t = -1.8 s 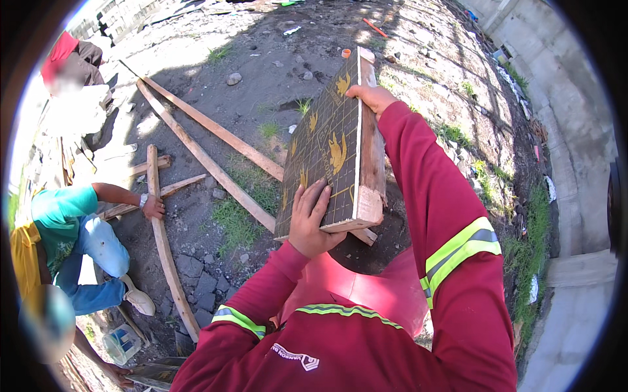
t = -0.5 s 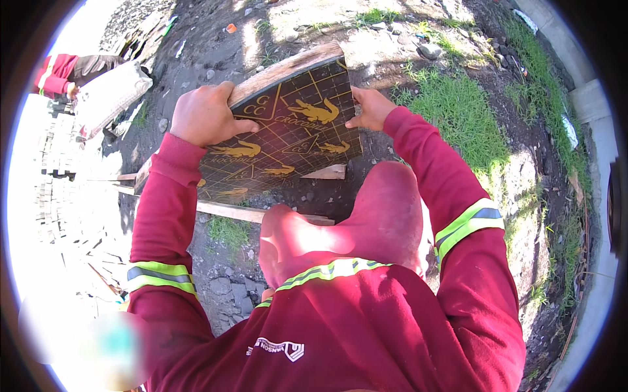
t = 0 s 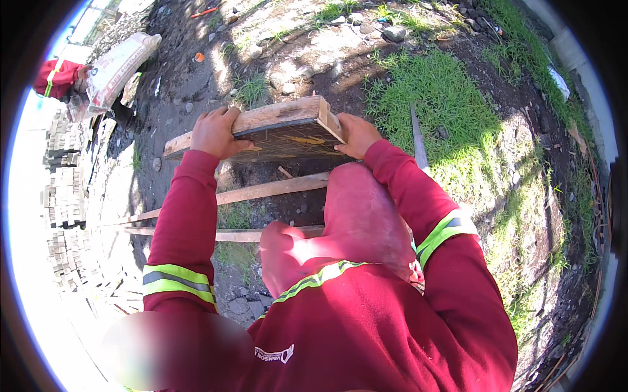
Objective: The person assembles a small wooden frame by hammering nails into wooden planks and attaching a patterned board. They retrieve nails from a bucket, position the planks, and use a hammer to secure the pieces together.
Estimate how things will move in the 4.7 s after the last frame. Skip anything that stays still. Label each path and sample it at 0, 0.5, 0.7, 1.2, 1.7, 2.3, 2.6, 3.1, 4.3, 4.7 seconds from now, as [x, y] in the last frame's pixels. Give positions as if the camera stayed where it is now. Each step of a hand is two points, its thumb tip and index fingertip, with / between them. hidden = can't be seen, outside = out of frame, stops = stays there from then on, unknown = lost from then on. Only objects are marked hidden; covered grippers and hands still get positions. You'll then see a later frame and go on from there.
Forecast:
patterned black board with wooden frame: [270, 135] [307, 140] [312, 136] [306, 141] [301, 148] [286, 143] [223, 140] [272, 128] [309, 98] [310, 93]
claw hammer with green handle: hidden [413, 247] [413, 240] [418, 233] [348, 128] [364, 97] [337, 84] [348, 59] [392, 34] [394, 35]
white bucket of nails: [212, 326] [212, 326] [212, 326] [212, 326] [212, 326] [212, 326] [212, 326] [212, 326] [211, 319] [235, 286]
left hand: [252, 145]/[239, 114] [322, 155]/[317, 122] [318, 149]/[310, 117] [318, 157]/[308, 128] [319, 167]/[309, 137] [321, 161]/[312, 129] [342, 137]/[324, 114] [206, 239]/[197, 236] [217, 315]/[215, 315] [262, 285]/[260, 284]
right hand: [339, 148]/[339, 123] [413, 235]/[423, 221] [406, 250]/[418, 235] [418, 241]/[422, 237] [345, 135]/[354, 145] [355, 121]/[362, 124] [329, 114]/[340, 104] [348, 66]/[357, 64] [400, 32]/[398, 40] [401, 33]/[403, 40]

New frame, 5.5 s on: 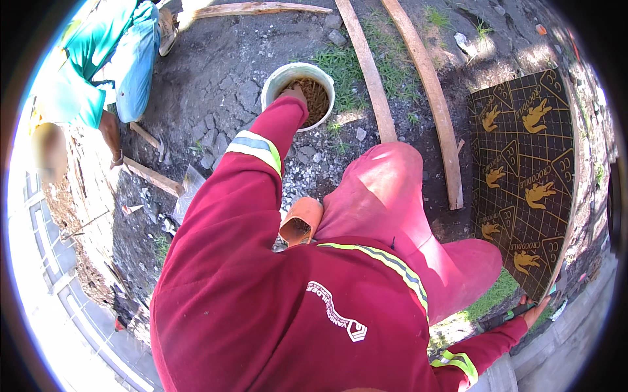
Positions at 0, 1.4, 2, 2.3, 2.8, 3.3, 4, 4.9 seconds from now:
patterned black board with wooden frame: [520, 176] [517, 172] [519, 201] [528, 191] [536, 221] [536, 222] [538, 195] [548, 223]
claw hammer with green handle: [549, 292] [549, 286] [546, 280] [530, 279] [515, 276] [512, 279] [545, 267] [540, 274]
handful of rusty nails: hidden hidden [291, 73] [468, 192] [420, 328] hidden hidden [557, 256]
left hand: [299, 96]/[292, 89] [289, 87]/[284, 85] [282, 71]/[283, 73] [470, 186]/[469, 184] [423, 327]/[420, 323] [405, 320]/[406, 312] [403, 303]/[405, 297] [553, 256]/[553, 258]
right hand: [549, 298]/[544, 289] [546, 291]/[541, 283] [545, 281]/[539, 274] [548, 266]/[543, 258] [553, 259]/[541, 256] [552, 261]/[541, 257] [542, 261]/[536, 258] [541, 268]/[536, 263]

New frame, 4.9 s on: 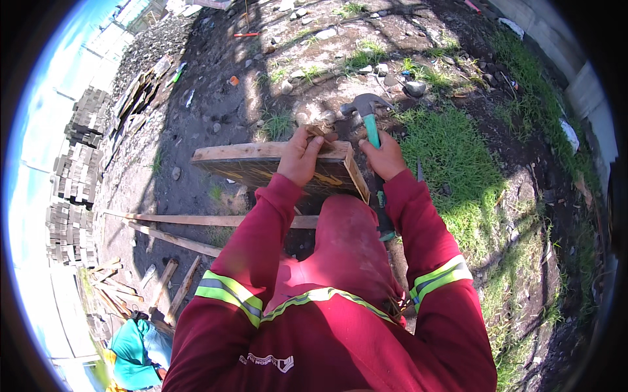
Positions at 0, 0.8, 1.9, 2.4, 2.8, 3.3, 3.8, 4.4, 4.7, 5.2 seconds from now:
patterned black board with wooden frame: [280, 167] [269, 168] [268, 169] [311, 186] [308, 190] [304, 188] [305, 184] [304, 182] [277, 175] [276, 169]
claw hammer with green handle: [372, 129] [408, 160] [389, 152] [412, 188] [357, 176] [366, 182] [367, 182] [379, 161] [392, 159] [466, 123]
handful of rusty nails: [320, 130] [336, 140] hidden [313, 185] [306, 192] [308, 193] hidden hidden hidden hidden
left hand: [320, 138]/[325, 135] [338, 146]/[341, 144] [345, 155]/[344, 148] [322, 203]/[311, 174] [312, 211]/[314, 178] [313, 210]/[318, 178] [307, 205]/[321, 179] [311, 201]/[325, 181] [322, 192]/[328, 174] [336, 180]/[337, 167]
right hand: [356, 136]/[363, 139] [411, 200]/[409, 196] [399, 181]/[411, 178] [404, 213]/[409, 216] [363, 200]/[366, 199] [372, 208]/[376, 205] [370, 208]/[374, 204] [382, 190]/[387, 190] [389, 199]/[395, 190] [422, 184]/[428, 177]

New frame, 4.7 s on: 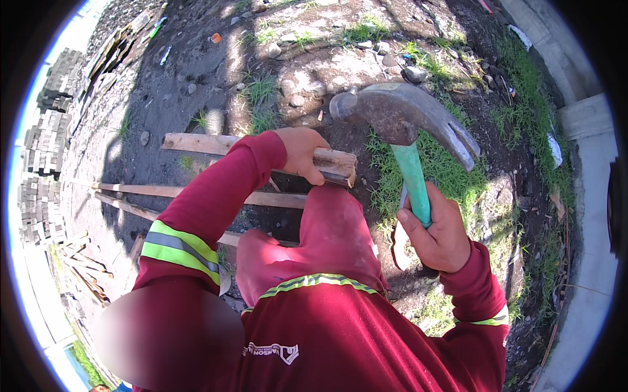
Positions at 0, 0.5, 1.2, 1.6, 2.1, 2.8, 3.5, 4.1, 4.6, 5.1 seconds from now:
patterned black board with wooden frame: [265, 157] [262, 149] [260, 148] [258, 148] [258, 146] [261, 144] [266, 150] [265, 148] stops
claw hammer with green handle: [410, 171] [508, 176] [425, 178] [404, 185] [400, 192] hidden [559, 348] [397, 208] [386, 185] [429, 193]
left hand: [315, 182]/[322, 160] [333, 171]/[332, 153] [335, 170]/[333, 153] [336, 169]/[333, 153] [339, 165]/[336, 149] [338, 165]/[335, 148] [339, 163]/[336, 147] [341, 159]/[337, 144] [341, 162]/[335, 145] [332, 152]/[318, 116]
right hand: [401, 214]/[407, 205] [447, 217]/[453, 211] [426, 215]/[432, 211] [430, 215]/[436, 217] [428, 215]/[435, 220] [555, 220]/[546, 218] [521, 253]/[505, 243] [413, 224]/[415, 201] [430, 223]/[425, 195] [414, 223]/[419, 223]

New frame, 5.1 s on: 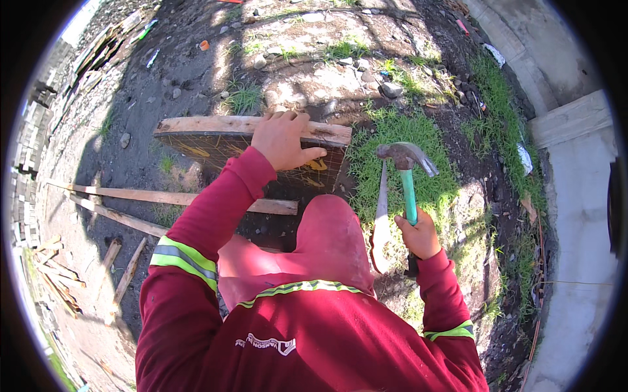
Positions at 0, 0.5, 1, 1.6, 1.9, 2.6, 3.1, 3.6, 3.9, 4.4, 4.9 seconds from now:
patterned black board with wooden frame: [250, 149] [272, 133] [290, 133] [290, 131] [274, 131] [258, 134] stops
claw hammer with green handle: [408, 191] [394, 254] [387, 257] hidden hidden hidden hidden [372, 179] [330, 118] [349, 124] [341, 128]
left hand: [320, 151]/[308, 119] [285, 62]/[272, 39] [301, 192]/[298, 208] [305, 182]/[312, 190] [263, 183]/[269, 191] [195, 295]/[199, 298] [255, 338]/[254, 333] [251, 341]/[247, 341] [214, 305]/[208, 294] [227, 211]/[218, 204] [232, 204]/[225, 194]
right hand: [396, 220]/[399, 220] [385, 272]/[386, 269] [382, 274]/[383, 273] [382, 288]/[380, 287] [381, 284]/[380, 281] [371, 242]/[375, 240] [366, 224]/[371, 222] [382, 198]/[388, 194] [336, 138]/[344, 140] [336, 132]/[344, 140] [329, 139]/[339, 144]

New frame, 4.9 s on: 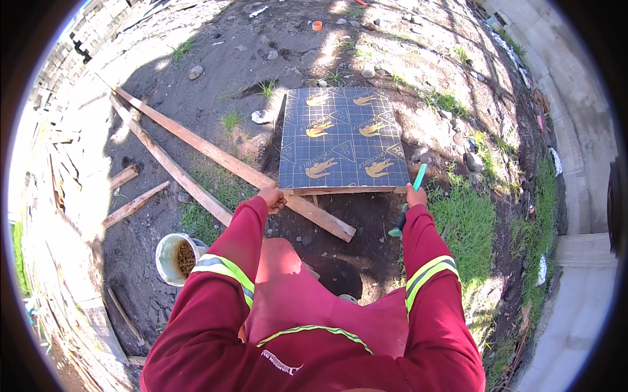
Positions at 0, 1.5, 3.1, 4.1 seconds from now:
claw hammer with green handle: [420, 176] [351, 205] [329, 200] [415, 197]
left hand: [281, 196]/[277, 182] [296, 181]/[296, 177] [305, 190]/[305, 187] [280, 177]/[283, 191]
right hand: [405, 182]/[410, 190] [348, 225]/[356, 226] [321, 220]/[330, 222] [401, 206]/[400, 213]

